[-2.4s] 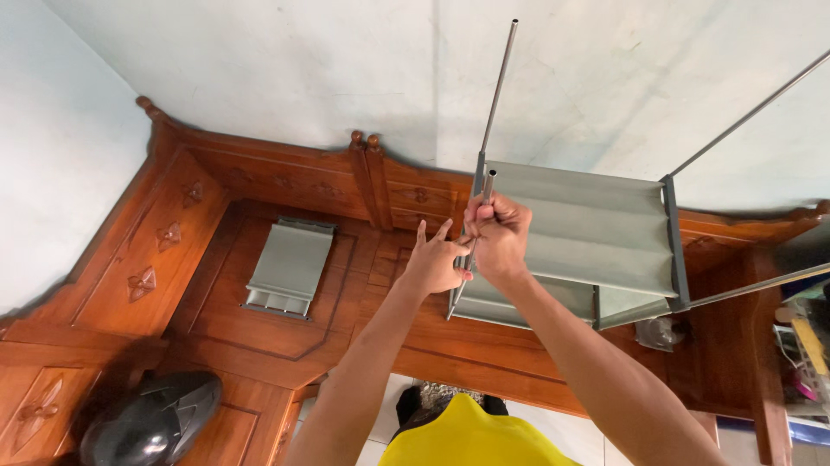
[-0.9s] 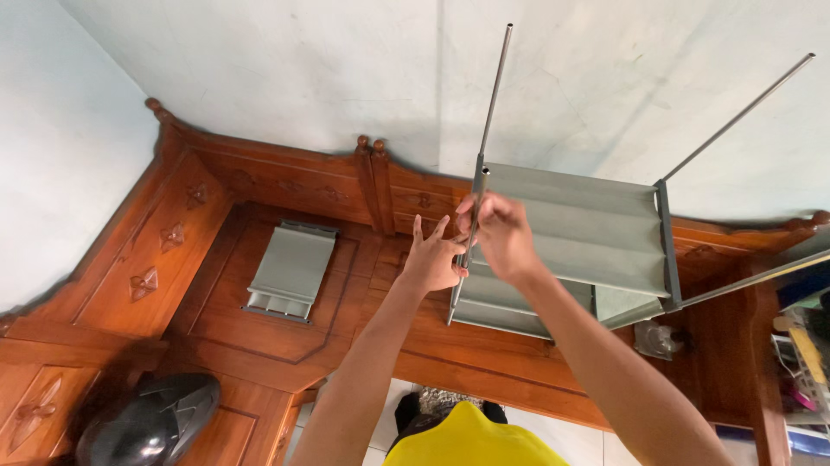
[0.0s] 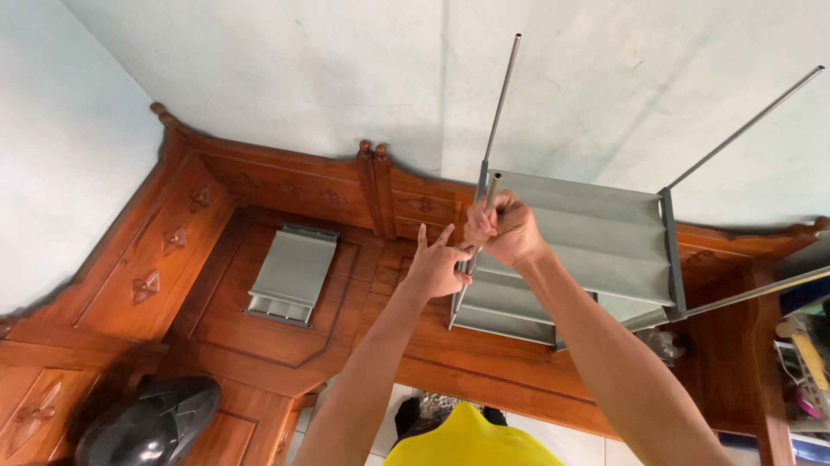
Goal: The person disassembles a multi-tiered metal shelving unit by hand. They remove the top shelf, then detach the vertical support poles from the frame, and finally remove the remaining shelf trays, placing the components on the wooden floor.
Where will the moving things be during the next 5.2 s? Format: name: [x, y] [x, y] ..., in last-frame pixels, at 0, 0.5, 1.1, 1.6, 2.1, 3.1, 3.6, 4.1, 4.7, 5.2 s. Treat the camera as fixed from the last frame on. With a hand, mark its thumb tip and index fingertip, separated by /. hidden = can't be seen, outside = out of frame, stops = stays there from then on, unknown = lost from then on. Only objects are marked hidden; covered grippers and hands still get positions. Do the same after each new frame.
silver metal pole: [485, 220] [473, 224] [473, 224] [479, 201] [518, 211] [517, 246] [488, 232] [442, 256] [413, 255] [498, 242]
left hand: [468, 283]/[474, 259] [468, 279]/[475, 252] [465, 282]/[476, 253] [462, 279]/[476, 248] [468, 289]/[475, 246] [466, 238]/[463, 234] [473, 249]/[464, 238] [446, 257]/[444, 253] [415, 258]/[414, 253] [473, 237]/[469, 231]
right hand: [487, 222]/[490, 228] [467, 216]/[460, 222] [468, 220]/[466, 223] [475, 198]/[468, 206] [528, 187]/[517, 168] [517, 236]/[517, 230] [488, 218]/[492, 216] [449, 239]/[447, 243] [415, 239]/[417, 238] [499, 229]/[501, 230]

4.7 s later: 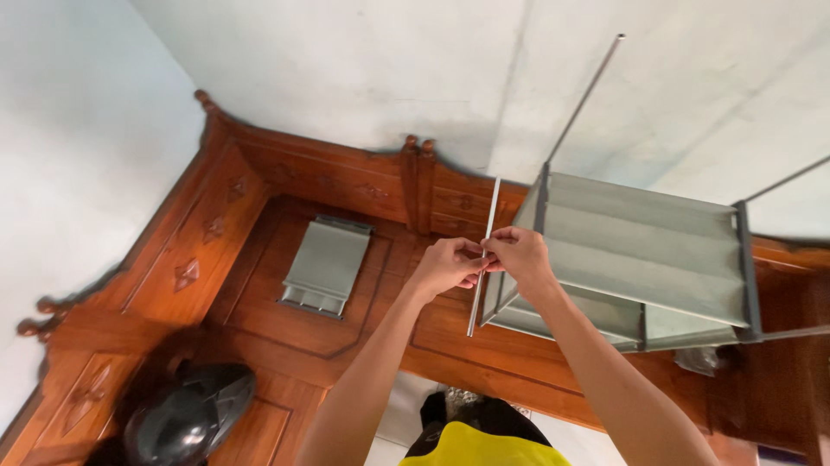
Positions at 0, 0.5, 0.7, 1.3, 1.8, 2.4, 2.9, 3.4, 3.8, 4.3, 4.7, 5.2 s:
silver metal pole: [484, 258] [570, 251] [566, 248] [552, 243] [546, 251] [554, 245] [615, 238] [647, 262] [665, 255] stops
silver metal pole: [585, 100] [585, 100] [585, 100] [585, 100] [585, 100] [627, 84] [696, 77] [696, 77] [696, 77] [660, 82] [664, 75] [657, 75]
left hand: [487, 261]/[483, 255] [542, 243]/[536, 235] [547, 248]/[538, 234] [552, 236]/[537, 206] [555, 219]/[539, 193] [574, 213]/[543, 205] [639, 238]/[629, 239] [671, 273]/[656, 256] [565, 178]/[556, 170] [562, 194]/[554, 178] [567, 189]/[555, 178] [564, 187]/[555, 175]
right hand: [486, 241]/[487, 240] [573, 237]/[573, 238] [567, 234]/[569, 233] [568, 223]/[567, 224] [589, 219]/[583, 221] [581, 122]/[586, 102] [643, 142]/[654, 118] [710, 178]/[711, 158] [614, 153]/[624, 131] [584, 136]/[575, 147] [584, 133]/[581, 143] [579, 133]/[573, 134]

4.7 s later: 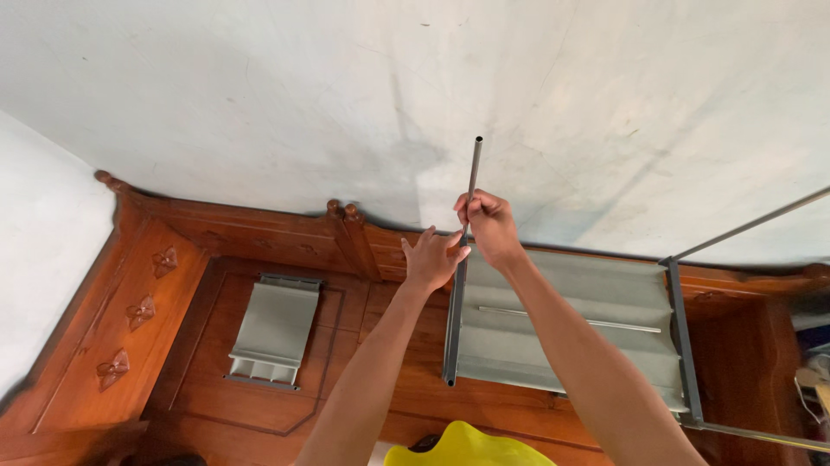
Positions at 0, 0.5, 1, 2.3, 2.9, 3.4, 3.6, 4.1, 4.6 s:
silver metal pole: [472, 189] [466, 189] [465, 189] [468, 184] [471, 186] [481, 171] [517, 167] [549, 267] [576, 318]
left hand: [469, 251]/[460, 236] [465, 248]/[458, 233] [465, 248]/[459, 233] [464, 246]/[459, 230] [466, 246]/[460, 231] [465, 248]/[458, 233] [463, 247]/[457, 235] [454, 224]/[456, 223] [522, 317]/[520, 293]
right hand: [466, 200]/[463, 211] [461, 200]/[453, 203] [465, 208]/[457, 210] [464, 207]/[463, 203] [464, 212]/[458, 205] [479, 201]/[469, 195] [491, 191]/[490, 183] [555, 271]/[547, 260] [582, 315]/[573, 307]

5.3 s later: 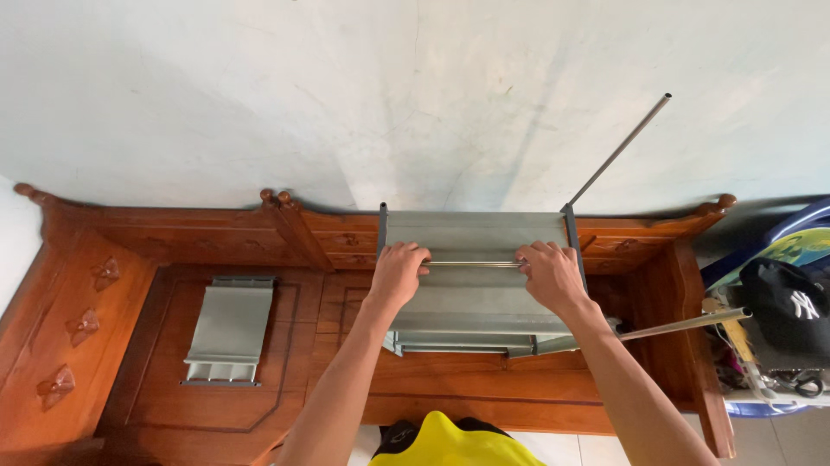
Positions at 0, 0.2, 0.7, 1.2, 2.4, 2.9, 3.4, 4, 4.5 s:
silver metal pole: [475, 263] [475, 265] [491, 256] [488, 270] stops
silver metal pole: [680, 325] [680, 325] [680, 325] [653, 351] [650, 311] [638, 305] [635, 302] [633, 307] [639, 313]
left hand: [424, 266]/[426, 261] [422, 264]/[426, 263] [424, 260]/[429, 256] [443, 258]/[442, 251] [591, 358]/[596, 313] [587, 354]/[599, 324] [584, 353]/[590, 330] stops
right hand: [528, 268]/[519, 261] [526, 273]/[521, 265] [529, 297]/[530, 287] [546, 350]/[539, 348] [607, 335]/[616, 325] [614, 336]/[614, 325] [608, 335]/[599, 332] [620, 325]/[614, 329] [636, 326]/[631, 319]

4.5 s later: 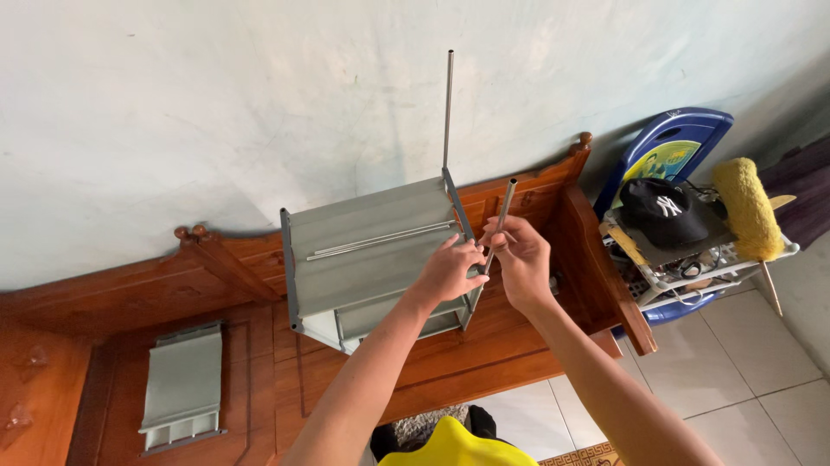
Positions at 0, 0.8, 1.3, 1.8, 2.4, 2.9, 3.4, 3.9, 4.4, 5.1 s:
right hand: [493, 234]/[489, 229] [496, 220]/[490, 229] [497, 218]/[505, 225] [503, 212]/[502, 210] [501, 207]/[495, 210] [498, 225]/[496, 214] [496, 216]/[490, 212] [501, 198]/[493, 203] [504, 205]/[520, 216] [507, 190]/[499, 212]

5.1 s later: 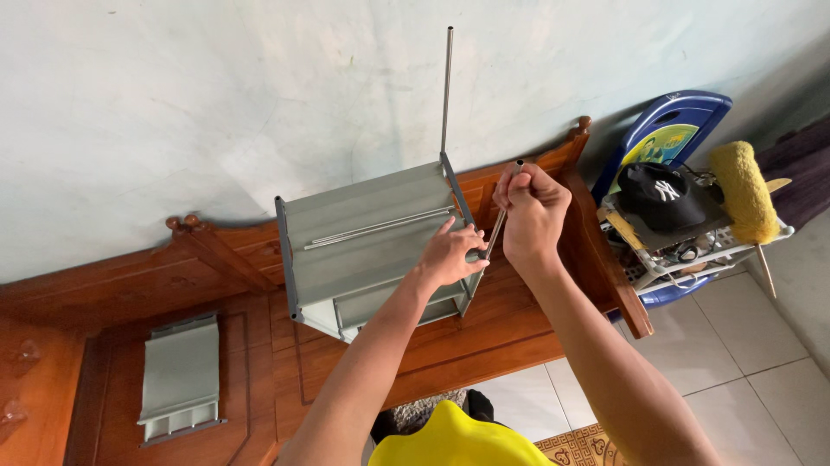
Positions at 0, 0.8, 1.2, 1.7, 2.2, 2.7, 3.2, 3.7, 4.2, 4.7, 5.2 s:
silver metal pole: [503, 211] [507, 212] [512, 213] [503, 215] [507, 171] [506, 165] [419, 202] [387, 216] [382, 221] stops
left hand: [485, 265]/[483, 249] [488, 264]/[485, 249] [486, 266]/[485, 251] [485, 268]/[485, 249] [485, 270]/[485, 252] [457, 219]/[463, 220] [370, 225]/[371, 224] [335, 233]/[333, 228] [335, 234]/[335, 231] [340, 239]/[337, 229] [313, 250]/[317, 222]
right hand: [513, 168]/[506, 191] [519, 179]/[509, 177] [525, 173]/[523, 191] [521, 185]/[508, 188] [531, 139]/[544, 139] [553, 105]/[544, 114] [467, 175]/[467, 167] [437, 209]/[437, 202] [437, 214]/[433, 208] [441, 216]/[439, 209] [451, 218]/[452, 196]

